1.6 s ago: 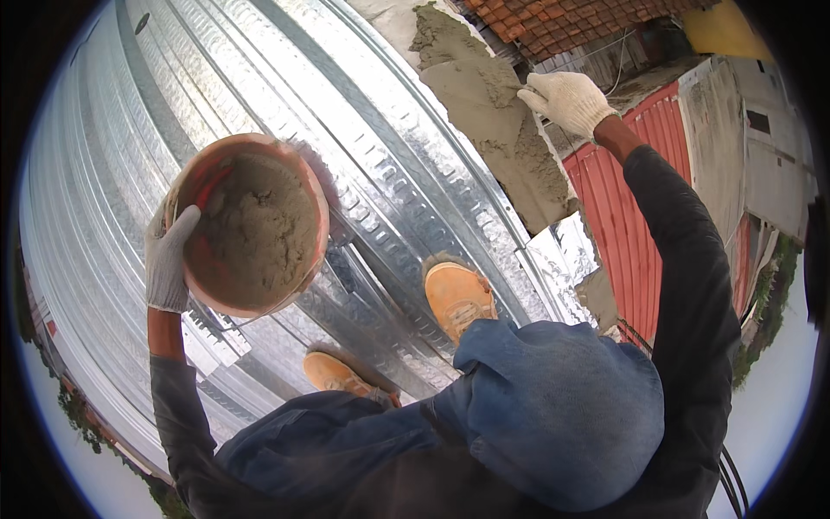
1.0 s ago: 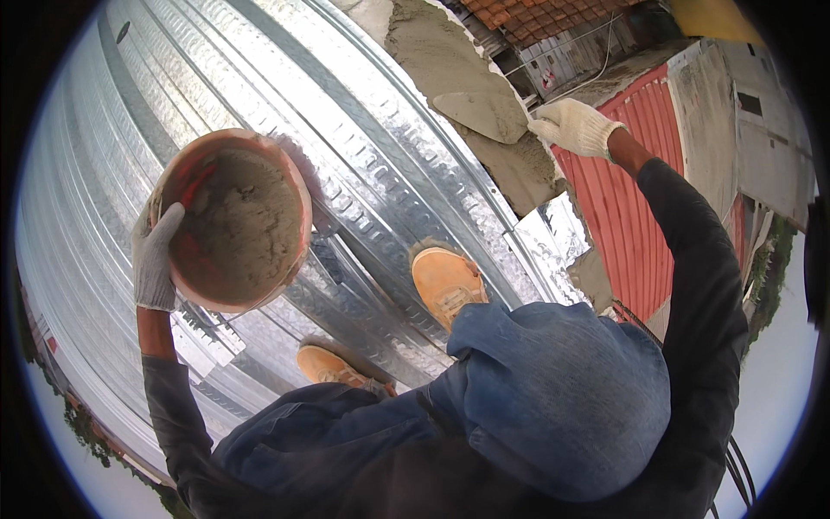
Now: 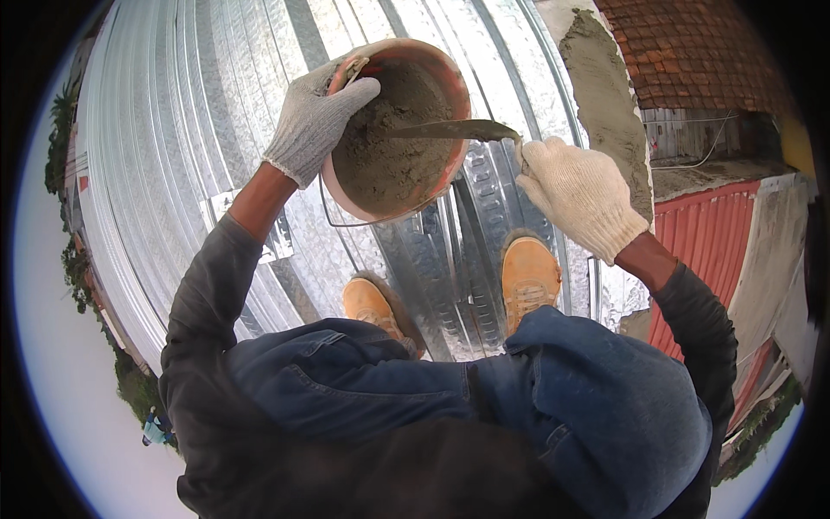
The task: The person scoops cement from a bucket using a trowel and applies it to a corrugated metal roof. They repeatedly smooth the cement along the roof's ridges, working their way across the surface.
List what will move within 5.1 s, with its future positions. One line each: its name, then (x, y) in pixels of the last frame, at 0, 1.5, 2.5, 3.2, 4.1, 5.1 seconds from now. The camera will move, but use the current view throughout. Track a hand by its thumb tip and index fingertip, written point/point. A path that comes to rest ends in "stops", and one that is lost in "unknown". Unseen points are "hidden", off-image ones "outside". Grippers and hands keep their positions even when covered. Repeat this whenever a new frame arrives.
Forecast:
orange mortar bucket: (394, 131) (379, 127) (371, 122) stops
wooden-handled trowel: (485, 131) (629, 242) (601, 230) (626, 267) (647, 216) (638, 190)
left hand: (376, 82)/(371, 67) (348, 75)/(343, 60) (333, 71)/(334, 56) (331, 73)/(331, 59) (322, 80)/(321, 68) (323, 81)/(323, 68)
right hand: (527, 182)/(540, 164) (611, 271)/(601, 268) (593, 256)/(578, 266) (608, 294)/(607, 306) (666, 244)/(676, 239) (657, 212)/(666, 213)

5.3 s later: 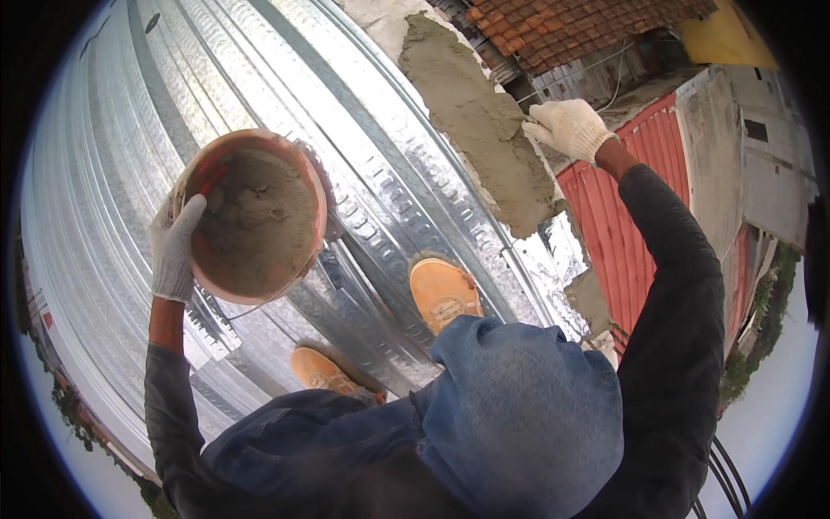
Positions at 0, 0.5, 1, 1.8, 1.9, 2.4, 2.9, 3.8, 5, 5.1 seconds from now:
orange mortar bucket: (252, 218) (253, 218) (259, 214) (262, 215) (268, 210) (251, 213) (257, 213) (254, 211) stops
wooden-handled trowel: (508, 114) (496, 124) (500, 84) (303, 237) (302, 245) (360, 200) (483, 99) (463, 102) (460, 112) (463, 109)
left hand: (198, 196)/(197, 179) (199, 198)/(199, 181) (211, 188)/(208, 170) (225, 180)/(227, 164) (233, 175)/(232, 159) (203, 187)/(205, 167) (205, 184)/(209, 165) (202, 183)/(206, 164) (197, 192)/(201, 171) (199, 191)/(202, 171)
right hand: (529, 127)/(545, 123) (522, 131)/(534, 138) (527, 98)/(533, 121) (331, 249)/(352, 240) (327, 262)/(354, 260) (388, 233)/(408, 250) (471, 149)/(487, 137) (452, 127)/(442, 137) (462, 140)/(451, 149) (458, 135)/(448, 145)

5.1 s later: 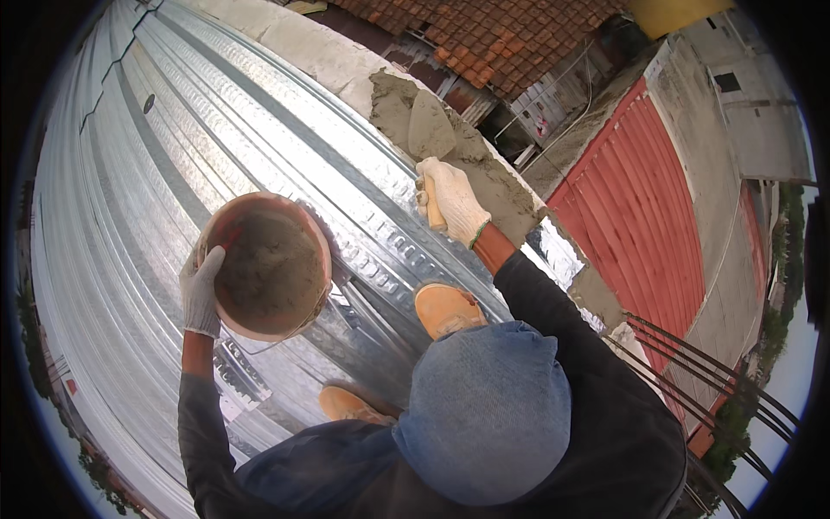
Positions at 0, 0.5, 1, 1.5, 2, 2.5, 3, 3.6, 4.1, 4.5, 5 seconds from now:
wooden-handled trowel: (431, 144) (474, 180) (505, 208) (532, 187) (488, 195) (318, 244) (313, 296) (563, 203) (567, 214) (515, 173) (490, 135)
left hand: (218, 247)/(218, 231) (216, 247)/(215, 231) (214, 249)/(214, 232) (216, 246)/(217, 231) (229, 237)/(224, 222) (253, 236)/(249, 220) (238, 237)/(235, 221) (219, 243)/(219, 229) (225, 244)/(224, 228) stops
right hand: (431, 167)/(425, 178) (467, 200)/(463, 208) (499, 231)/(492, 238) (535, 227)/(545, 222) (505, 245)/(509, 229) (352, 260)/(368, 242) (351, 294)/(364, 313) (558, 250)/(568, 248) (552, 255)/(564, 252) (504, 212)/(518, 204) (495, 173)/(499, 170)

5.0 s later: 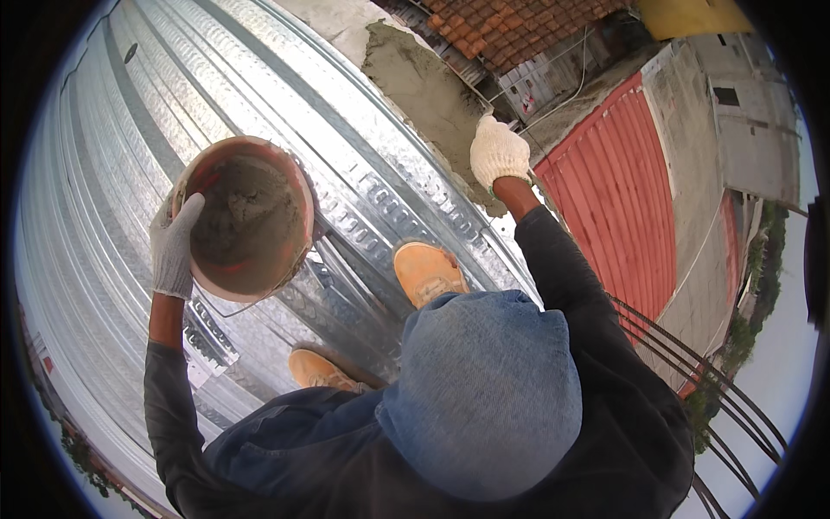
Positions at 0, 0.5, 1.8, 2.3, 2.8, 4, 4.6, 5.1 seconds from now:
wooden-handled trowel: (482, 100) (525, 170) (436, 85) (426, 117) (424, 120) (387, 181) (290, 236) (426, 179)
left hand: (196, 195)/(197, 181) (190, 196)/(193, 181) (189, 198)/(190, 183) (181, 205)/(185, 188) (180, 205)/(183, 191) (218, 193)/(212, 176) (225, 192)/(221, 174) (206, 197)/(201, 183)
right hand: (484, 139)/(489, 136) (521, 201)/(514, 204) (427, 100)/(417, 117) (420, 135)/(411, 153) (415, 141)/(418, 163) (437, 208)/(454, 196) (321, 238)/(342, 221) (469, 212)/(486, 199)

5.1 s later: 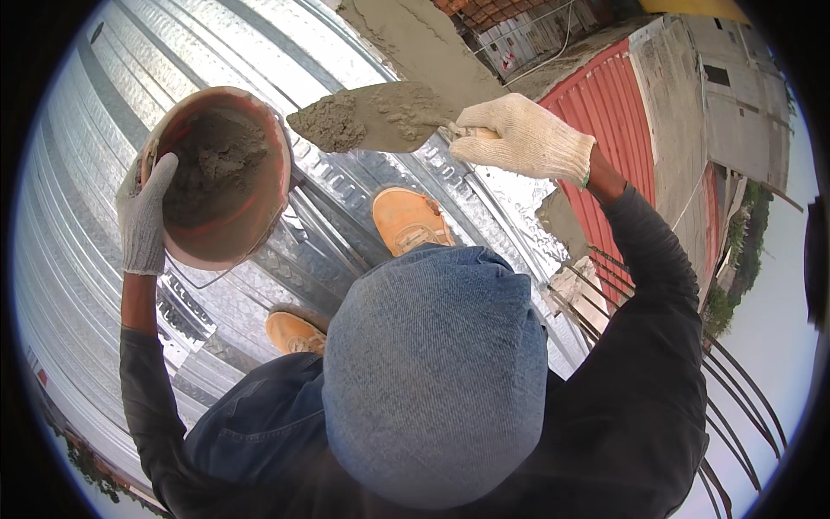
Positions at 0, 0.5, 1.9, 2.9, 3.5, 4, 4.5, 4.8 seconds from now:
orange mortar bucket: (217, 179) (216, 179) (218, 175) (217, 180) (221, 190) (213, 184) (214, 174) (199, 182)
wooden-handled trowel: (409, 119) (548, 125) (252, 87) (268, 184) (266, 184) (257, 179) (243, 219) (238, 180)
left hand: (168, 154)/(164, 142) (170, 155)/(167, 145) (175, 146)/(176, 132) (181, 153)/(179, 135) (188, 176)/(182, 153) (173, 166)/(171, 148) (168, 153)/(167, 139) (138, 176)/(145, 162)
right hand: (456, 154)/(474, 142) (562, 168)/(574, 166) (304, 118)/(310, 108) (295, 204)/(313, 189) (285, 200)/(318, 185) (282, 201)/(306, 196) (268, 230)/(303, 237) (272, 187)/(305, 198)

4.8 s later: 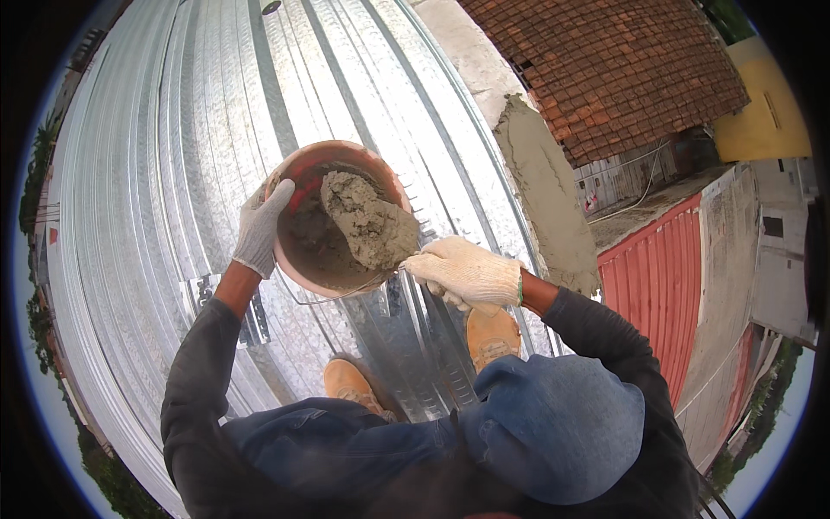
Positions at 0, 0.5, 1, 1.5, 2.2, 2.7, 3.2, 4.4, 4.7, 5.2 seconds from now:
orange mortar bucket: (338, 219) (347, 217) (340, 219) (347, 219) (344, 220) (335, 223) (345, 202) (368, 28) (381, 31) (362, 29)
wooden-handled trowel: (386, 241) (513, 114) (503, 101) (515, 138) (524, 105) (514, 110) (554, 196) (453, 16) (426, 31) (399, 42)
left hand: (291, 180)/(295, 170) (299, 178)/(303, 168) (296, 177)/(300, 168) (313, 173)/(314, 162) (306, 179)/(306, 170) (295, 188)/(294, 178) (298, 166)/(318, 146) outside outside outside
right hand: (415, 263)/(433, 283) (500, 140)/(514, 140) (513, 110)/(523, 132) (523, 151)/(535, 178) (541, 109)/(554, 114) (533, 116)/(550, 132) (566, 218)/(566, 233) (490, 56)/(501, 45) (440, 59)/(453, 60) (403, 67)/(431, 70)

